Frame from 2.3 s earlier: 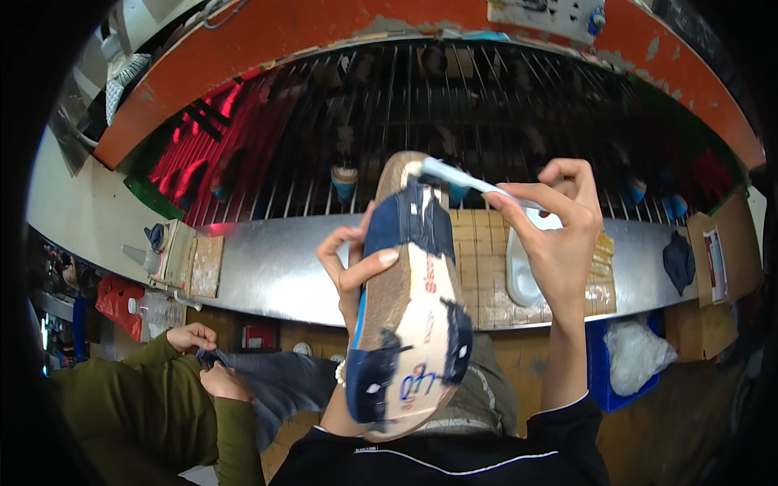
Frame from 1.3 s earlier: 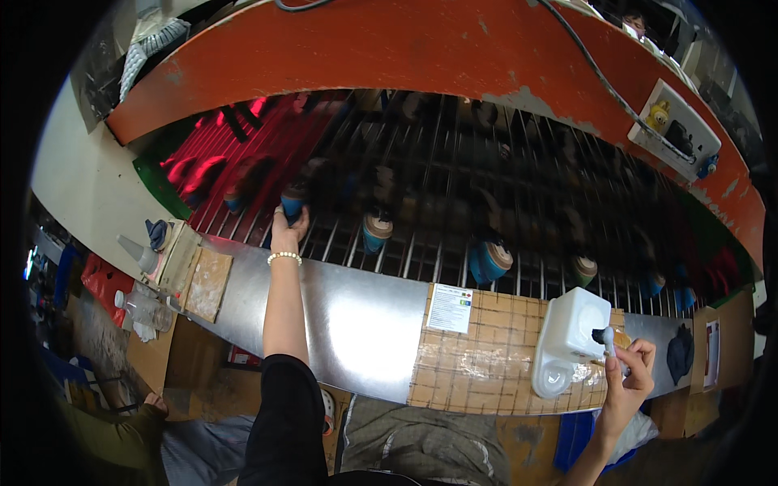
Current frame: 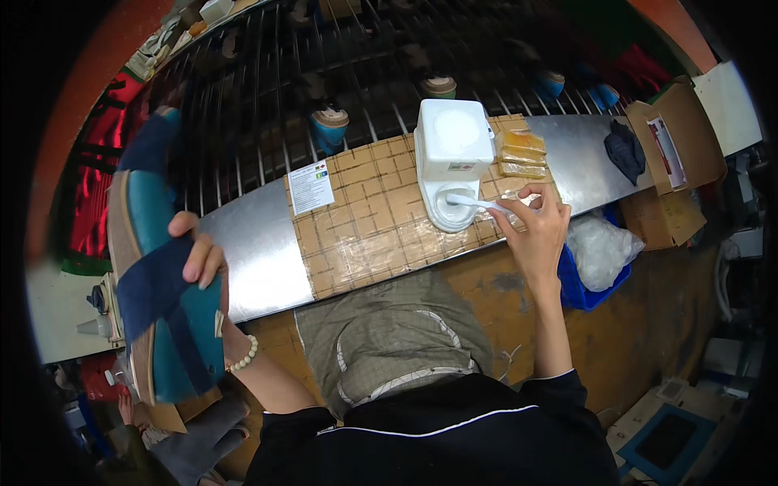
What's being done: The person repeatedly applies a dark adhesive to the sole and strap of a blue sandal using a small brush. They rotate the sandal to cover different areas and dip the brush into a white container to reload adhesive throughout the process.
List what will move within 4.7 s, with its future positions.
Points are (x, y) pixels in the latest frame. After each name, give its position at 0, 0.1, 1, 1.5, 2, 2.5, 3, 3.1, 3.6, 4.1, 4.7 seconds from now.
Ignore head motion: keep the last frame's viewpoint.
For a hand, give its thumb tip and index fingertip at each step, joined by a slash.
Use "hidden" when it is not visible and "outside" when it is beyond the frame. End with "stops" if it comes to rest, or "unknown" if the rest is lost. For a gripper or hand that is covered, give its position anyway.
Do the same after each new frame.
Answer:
small white brush with dark bristles: (477, 203) (476, 205) (409, 239) (299, 257) (304, 195) (363, 238) (400, 285) (404, 315) (404, 315) (395, 341) (337, 248)
navy-strapped sandal on a teal last: (164, 267) (161, 272) (246, 274) (269, 264) (308, 265) (328, 272) (337, 272) (339, 280) (332, 281) (306, 288) hidden
left hand: (156, 259)/(173, 207) (143, 268)/(156, 217) (203, 308)/(246, 224) (261, 379)/(281, 238) (327, 436)/(321, 268) (347, 437)/(318, 257) (343, 442)/(325, 252) (344, 443)/(326, 254) (326, 448)/(315, 260) (264, 394)/(316, 234) unknown
right hand: (494, 215)/(501, 205) (495, 216)/(502, 206) (432, 248)/(435, 203) (340, 273)/(341, 194) (365, 219)/(381, 143) (374, 245)/(385, 161) (409, 276)/(394, 171) (411, 282)/(393, 181) (422, 300)/(393, 199) (419, 301)/(394, 216) (378, 247)/(375, 176)

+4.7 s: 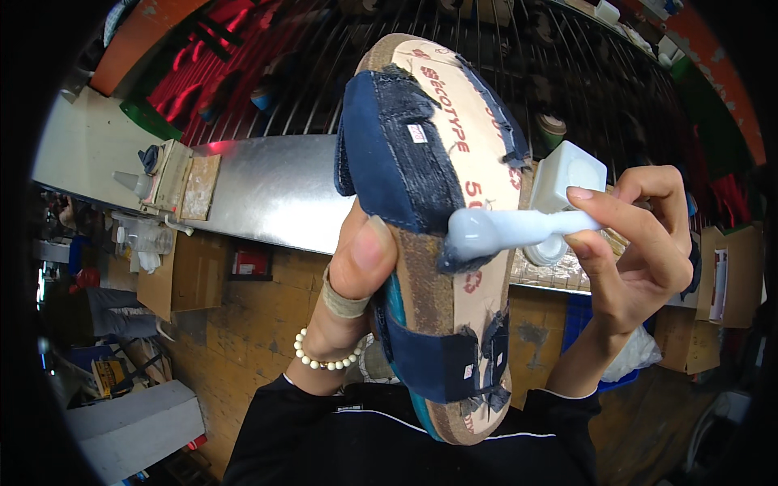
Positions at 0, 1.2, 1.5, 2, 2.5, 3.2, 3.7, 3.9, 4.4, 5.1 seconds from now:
small white brush with dark bristles: (517, 227) (526, 319) (525, 331) (544, 268) (510, 286) (509, 309) (491, 312) (492, 311) (503, 334) (576, 254)
navy-strapped sandal on a teal last: hidden (443, 240) (443, 241) (437, 241) (331, 183) (303, 192) (327, 199) (341, 205) (378, 215) (273, 114)
right hand: (557, 245)/(580, 189) (550, 306)/(567, 231) (551, 316)/(565, 244) (559, 263)/(573, 217) (541, 302)/(566, 254) (515, 308)/(542, 267) (508, 315)/(529, 270) (507, 321)/(527, 272) (510, 318)/(521, 274) (587, 270)/(598, 265)

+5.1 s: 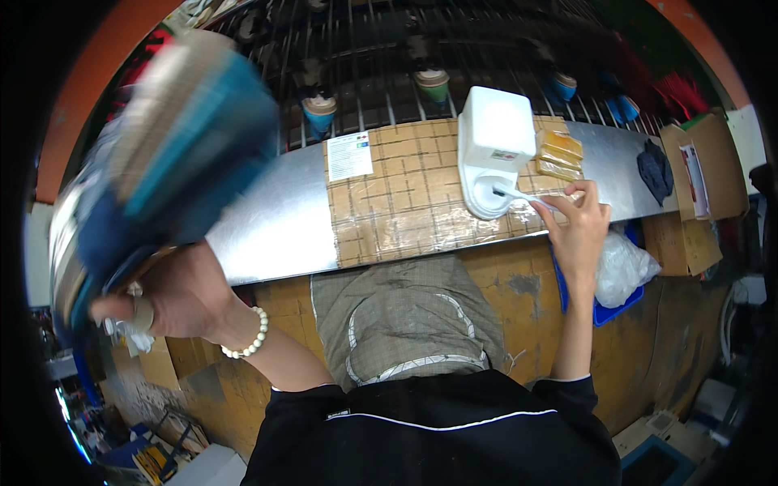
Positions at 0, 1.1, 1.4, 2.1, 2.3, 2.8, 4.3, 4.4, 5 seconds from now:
small white brush with dark bristles: (520, 196) (416, 201) (420, 124) (517, 203) (507, 238) (476, 239) (479, 312) (464, 215) (452, 179)
navy-strapped sandal on a teal last: (164, 182) (293, 204) (319, 212) (350, 223) (353, 221) (324, 214) (319, 232) (318, 234) (316, 226)
left hand: (105, 298)/(98, 207) (285, 227)/(193, 132) (302, 301)/(210, 138) (360, 315)/(254, 101) (352, 292)/(241, 92) (280, 227)/(184, 108) (184, 192)/(135, 149) (181, 184)/(136, 144) (346, 172)/(239, 158)
right hand: (537, 209)/(548, 199) (460, 223)/(494, 148) (484, 170)/(528, 87) (527, 216)/(555, 105) (529, 240)/(544, 130) (509, 240)/(523, 161) (490, 287)/(495, 198) (487, 245)/(495, 168) (476, 213)/(486, 161)

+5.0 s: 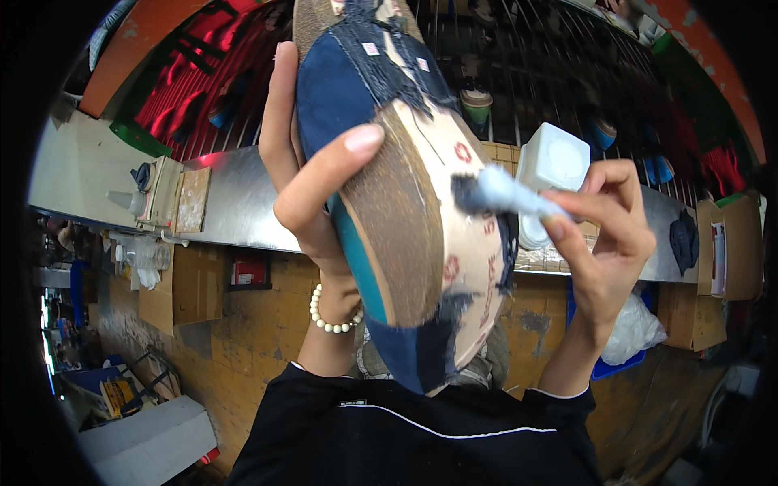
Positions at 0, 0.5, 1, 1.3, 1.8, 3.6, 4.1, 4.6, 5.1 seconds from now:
small white brush with dark bristles: (517, 197) (497, 250) (519, 282) (514, 314) (514, 300) (471, 296) (454, 228) (570, 130) (576, 159)
navy-strapped sandal on a teal last: (407, 200) (384, 203) (395, 208) (392, 237) (386, 204) (390, 219) (382, 185) (264, 184) (262, 107)
left hand: (441, 163)/(360, 117) (413, 144)/(327, 96) (521, 228)/(381, 111) (397, 116)/(330, 88) (395, 149)/(301, 101) (376, 150)/(343, 114) (404, 172)/(340, 133) (230, 229)/(259, 148) (265, 112)/(284, 110)
right hand: (530, 232)/(549, 188) (528, 278)/(554, 222) (518, 288)/(549, 221) (512, 308)/(541, 243) (518, 298)/(546, 245) (493, 290)/(516, 246) (492, 231)/(506, 202) (570, 154)/(580, 140) (569, 181)/(578, 168)

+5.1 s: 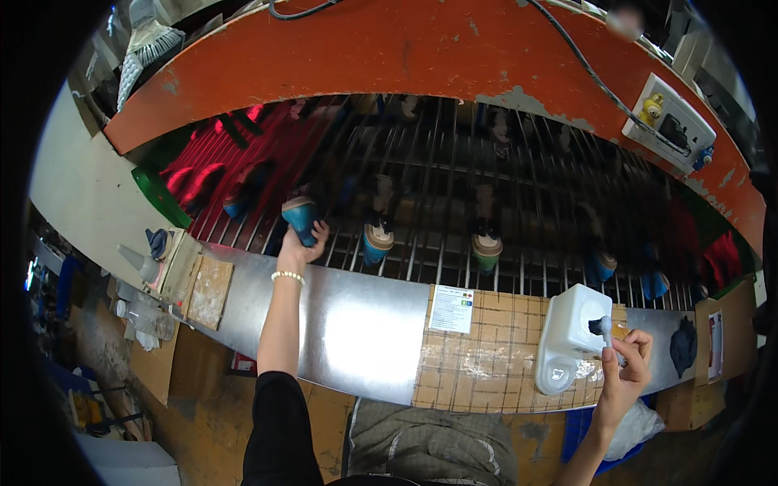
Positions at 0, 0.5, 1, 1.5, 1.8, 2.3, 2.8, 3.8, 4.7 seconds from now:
small white brush with dark bristles: (607, 333) (597, 350) (579, 385) (571, 380) (566, 387) (557, 437) (564, 409) (584, 445) (590, 466)
navy-strapped sandal on a blue last: (378, 234) (380, 233) (333, 281) (336, 411) (378, 435) (504, 432) (518, 427) (533, 431) (543, 440)
left hand: (298, 215)/(318, 219) (383, 232)/(353, 197) (265, 282)/(321, 233) (242, 347)/(293, 275) (282, 373)/(352, 354) (438, 449)/(471, 367) outside/(507, 408) outside/(521, 421) outside/(538, 431)
right hand: (598, 353)/(607, 340) (589, 362)/(601, 350) (594, 399)/(601, 390) (579, 391)/(589, 386) (578, 400)/(584, 398) (561, 445)/(592, 412) (583, 427)/(615, 396) (590, 450)/(616, 401) (596, 457)/(621, 409)

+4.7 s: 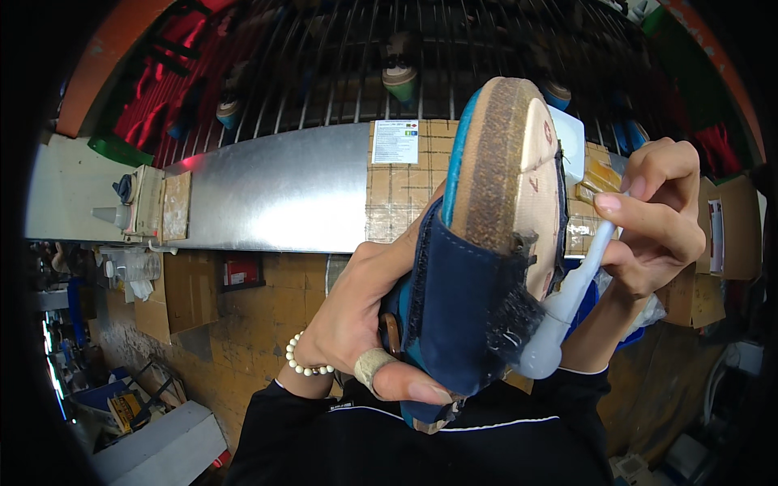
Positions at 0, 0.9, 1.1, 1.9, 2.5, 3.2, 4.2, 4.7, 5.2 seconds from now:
small white brush with dark bristles: (569, 298) (557, 304) (546, 315) (510, 234) (532, 266) (518, 307) (533, 291) (505, 296) (507, 307)
navy-strapped sandal on a blue last: (486, 249) (481, 250) (470, 247) (417, 225) (430, 232) (422, 241) (331, 191) (266, 185) (284, 195)
left hand: (439, 417)/(481, 238) (437, 418)/(477, 236) (420, 363)/(459, 232) (329, 252)/(411, 156) (370, 224)/(445, 192) (333, 148)/(429, 127) (203, 226)/(234, 148) (211, 315)/(172, 228) (198, 299)/(173, 205)
right hand: (575, 282)/(598, 196) (571, 290)/(592, 208) (566, 296)/(588, 214) (543, 255)/(573, 188) (544, 259)/(575, 181) (535, 293)/(553, 219) (541, 290)/(565, 234) (534, 303)/(575, 246) (525, 303)/(556, 251)

